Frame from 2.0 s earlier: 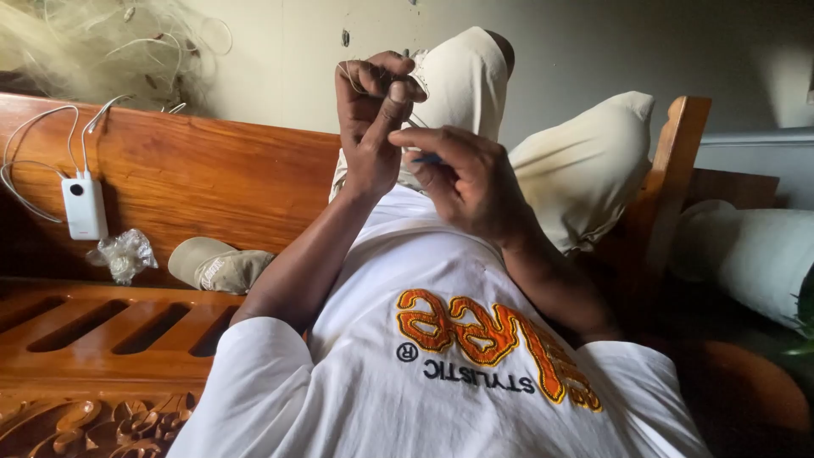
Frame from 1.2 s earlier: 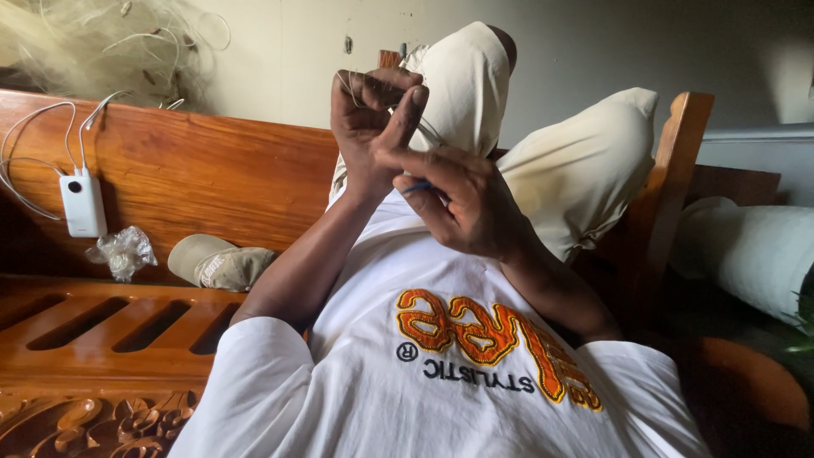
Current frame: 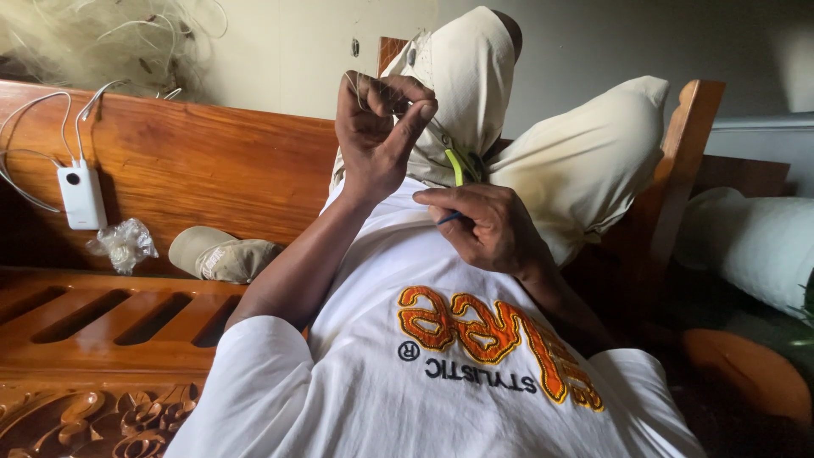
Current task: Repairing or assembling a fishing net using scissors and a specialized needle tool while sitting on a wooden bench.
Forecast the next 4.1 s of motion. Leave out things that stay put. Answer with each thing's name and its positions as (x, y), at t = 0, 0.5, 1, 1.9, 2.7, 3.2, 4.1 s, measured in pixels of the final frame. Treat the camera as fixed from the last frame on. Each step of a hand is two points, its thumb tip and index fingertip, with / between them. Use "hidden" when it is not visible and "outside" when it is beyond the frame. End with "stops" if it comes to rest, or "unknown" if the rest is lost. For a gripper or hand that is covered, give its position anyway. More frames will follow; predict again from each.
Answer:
blue netting needle: (455, 216) (462, 224) (461, 229) (453, 70) (416, 56) outside (547, 30)
fishing net line with sinkers: (389, 98) (392, 99) (386, 87) (376, 76) (392, 47) (382, 65) (379, 72)
left hand: (425, 106)/(382, 112) (425, 112)/(384, 119) (420, 97)/(379, 112) (375, 72)/(372, 88) (399, 52)/(403, 60) (440, 87)/(377, 75) (402, 91)/(375, 98)
right hand: (442, 213)/(418, 196) (438, 216)/(418, 203) (429, 219)/(411, 207) (469, 61)/(460, 57) (429, 64)/(420, 18) (568, 7)/outside outside

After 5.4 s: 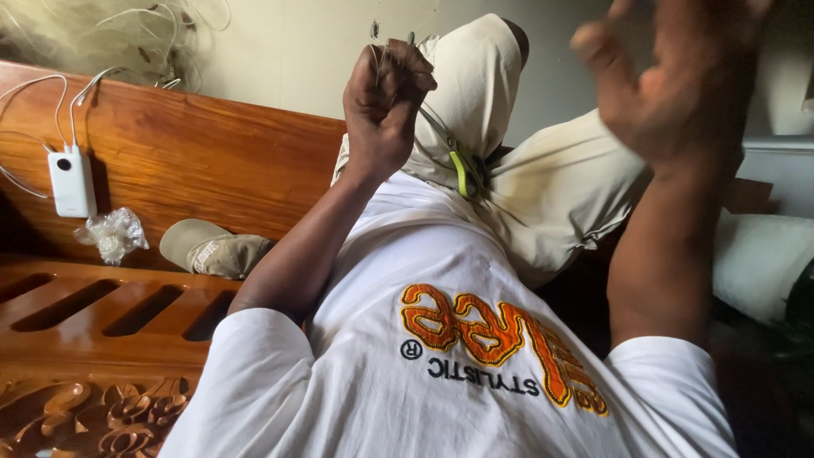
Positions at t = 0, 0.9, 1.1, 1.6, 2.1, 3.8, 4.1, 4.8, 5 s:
blue netting needle: hidden (449, 198) (430, 189) (486, 1) (443, 54) outside (541, 28) (430, 60) (429, 53)
fishing net line with sinkers: (392, 61) (396, 77) (394, 74) (384, 69) (378, 63) (383, 73) stops
left hand: (418, 93)/(392, 100) (421, 95)/(394, 105) (435, 91)/(390, 95) (401, 69)/(372, 86) (392, 66)/(362, 76) (410, 75)/(379, 92) (404, 73)/(376, 91) (406, 76)/(382, 93) (406, 75)/(376, 104)
right hand: (585, 25)/(633, 18) (421, 208)/(414, 182) (404, 220)/(400, 173) (512, 9)/outside (460, 53)/(451, 40) outside outside (414, 73)/(418, 83) (412, 69)/(416, 78)

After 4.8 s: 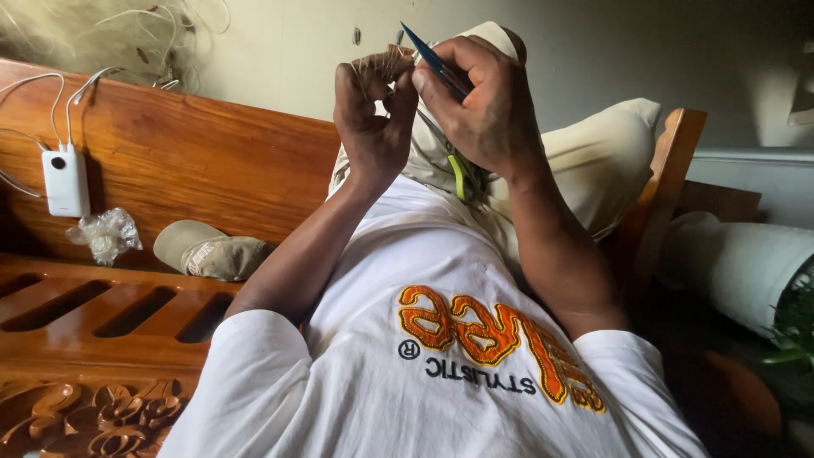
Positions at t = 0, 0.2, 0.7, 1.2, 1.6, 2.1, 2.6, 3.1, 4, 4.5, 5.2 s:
blue netting needle: (434, 60) (432, 53) (432, 39) (444, 41) (454, 42) (495, 68) (506, 97) (518, 89) (497, 146) (458, 149) (495, 94)
fishing net line with sinkers: (387, 66) (386, 73) (387, 76) (390, 77) (391, 71) (393, 70) (400, 74) (403, 76) (410, 71) (386, 60) (408, 56)
left hand: (409, 76)/(385, 92) (409, 75)/(379, 103) (403, 83)/(380, 106) (409, 85)/(384, 110) (408, 78)/(385, 102) (412, 84)/(392, 111) (419, 88)/(404, 114) (421, 93)/(403, 117) (431, 95)/(407, 96) (385, 77)/(382, 80) (409, 81)/(403, 79)
right hand: (418, 72)/(421, 82) (416, 69)/(419, 78) (408, 53)/(413, 66) (413, 55)/(421, 75) (417, 48)/(429, 66) (456, 73)/(464, 89) (468, 109)/(469, 122) (483, 86)/(466, 100) (471, 138)/(463, 138) (437, 139)/(433, 133) (503, 100)/(489, 60)

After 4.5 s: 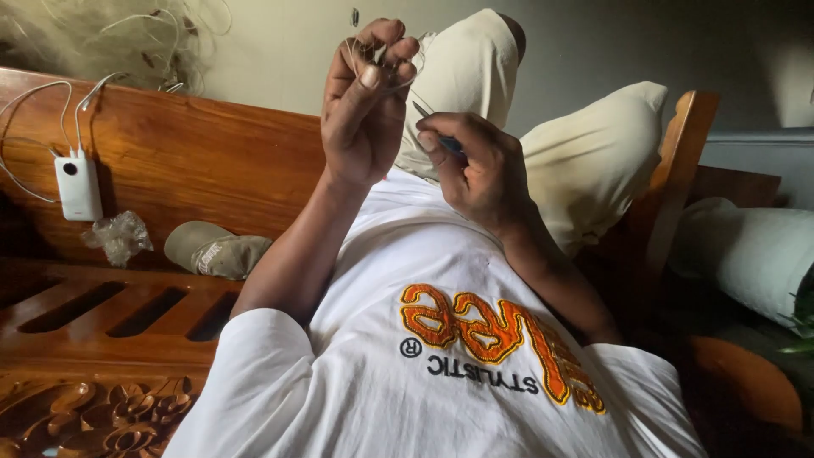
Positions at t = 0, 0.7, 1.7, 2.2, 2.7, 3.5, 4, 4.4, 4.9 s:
blue netting needle: (452, 144) (484, 87) (446, 87) (414, 296) hidden hidden (458, 219) (507, 300) (649, 319)
fishing net line with sinkers: (374, 56) (394, 52) (416, 58) (408, 46) (397, 50) (410, 51) (417, 63) (404, 63) (399, 58)
left hand: (374, 74)/(371, 77) (395, 78)/(390, 75) (424, 85)/(426, 85) (423, 80)/(407, 61) (435, 72)/(398, 59) (443, 85)/(405, 60) (438, 90)/(413, 80) (424, 86)/(396, 82) (421, 84)/(387, 79)
right hand: (429, 135)/(425, 129) (493, 93)/(477, 51) (452, 95)/(449, 52) (414, 297)/(398, 283) (540, 82)/(504, 64) (484, 106)/(448, 101) (449, 212)/(449, 212) (500, 302)/(489, 280) (615, 307)/(634, 295)

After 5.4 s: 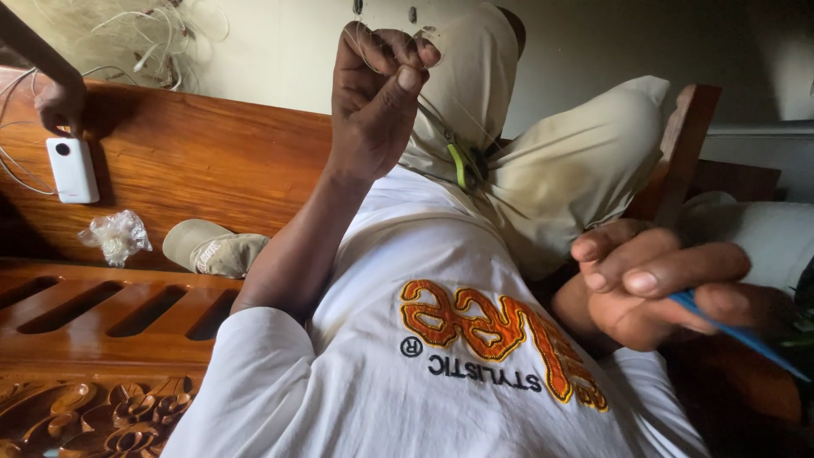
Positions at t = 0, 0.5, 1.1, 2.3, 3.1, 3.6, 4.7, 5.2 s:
blue netting needle: (725, 326) (643, 275) (466, 73) outside (472, 139) (500, 80) (417, 90) (677, 230)
fishing net line with sinkers: (392, 52) (385, 55) (369, 46) (378, 54) (384, 54) (381, 46) (402, 38) (393, 47)
left hand: (412, 76)/(383, 71) (404, 79)/(376, 77) (363, 46)/(358, 67) (382, 61)/(375, 73) (407, 67)/(377, 77) (400, 70)/(376, 60) (417, 66)/(408, 52) (423, 71)/(389, 48)
right hand: (699, 327)/(698, 301) (603, 269)/(615, 250) (484, 70)/(472, 53) (674, 26)/outside (456, 141)/(450, 125) (485, 95)/(477, 73) (422, 87)/(414, 65) (653, 251)/(653, 217)

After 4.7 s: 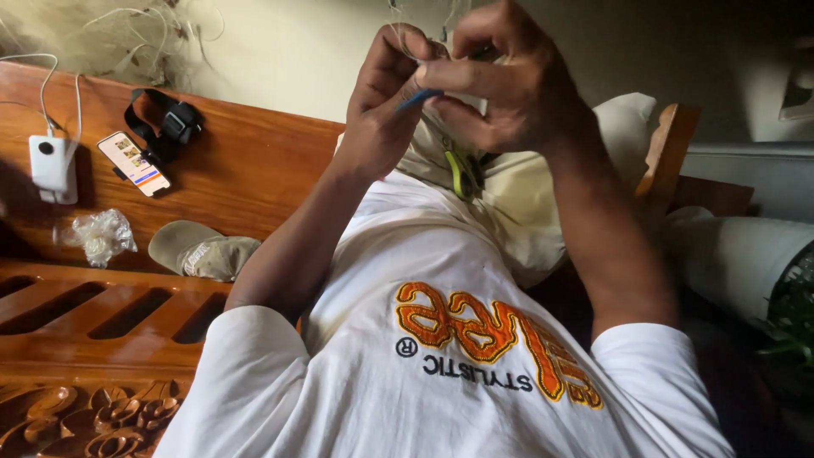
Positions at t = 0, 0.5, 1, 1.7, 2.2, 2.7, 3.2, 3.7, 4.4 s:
blue netting needle: (426, 95) (678, 230) (480, 103) (479, 42) (530, 39) (514, 13) hidden hidden (443, 167)
fishing net line with sinkers: (415, 46) (403, 54) (404, 64) (411, 64) (405, 66) (403, 69) (402, 77) (404, 83) (396, 76)
left hand: (428, 72)/(419, 59) (431, 78)/(399, 55) (412, 60)/(404, 72) (430, 81)/(409, 74) (429, 80)/(401, 71) (431, 81)/(405, 74) (429, 89)/(403, 81) (431, 96)/(405, 86) (429, 103)/(393, 78)
right hand: (430, 93)/(425, 72) (656, 249)/(655, 219) (488, 109)/(477, 92) (483, 61)/(473, 34) (510, 55)/(512, 33) (476, 14)/(453, 30) (475, 3)/(463, 24) (459, 8)/(478, 46) (443, 179)/(416, 156)

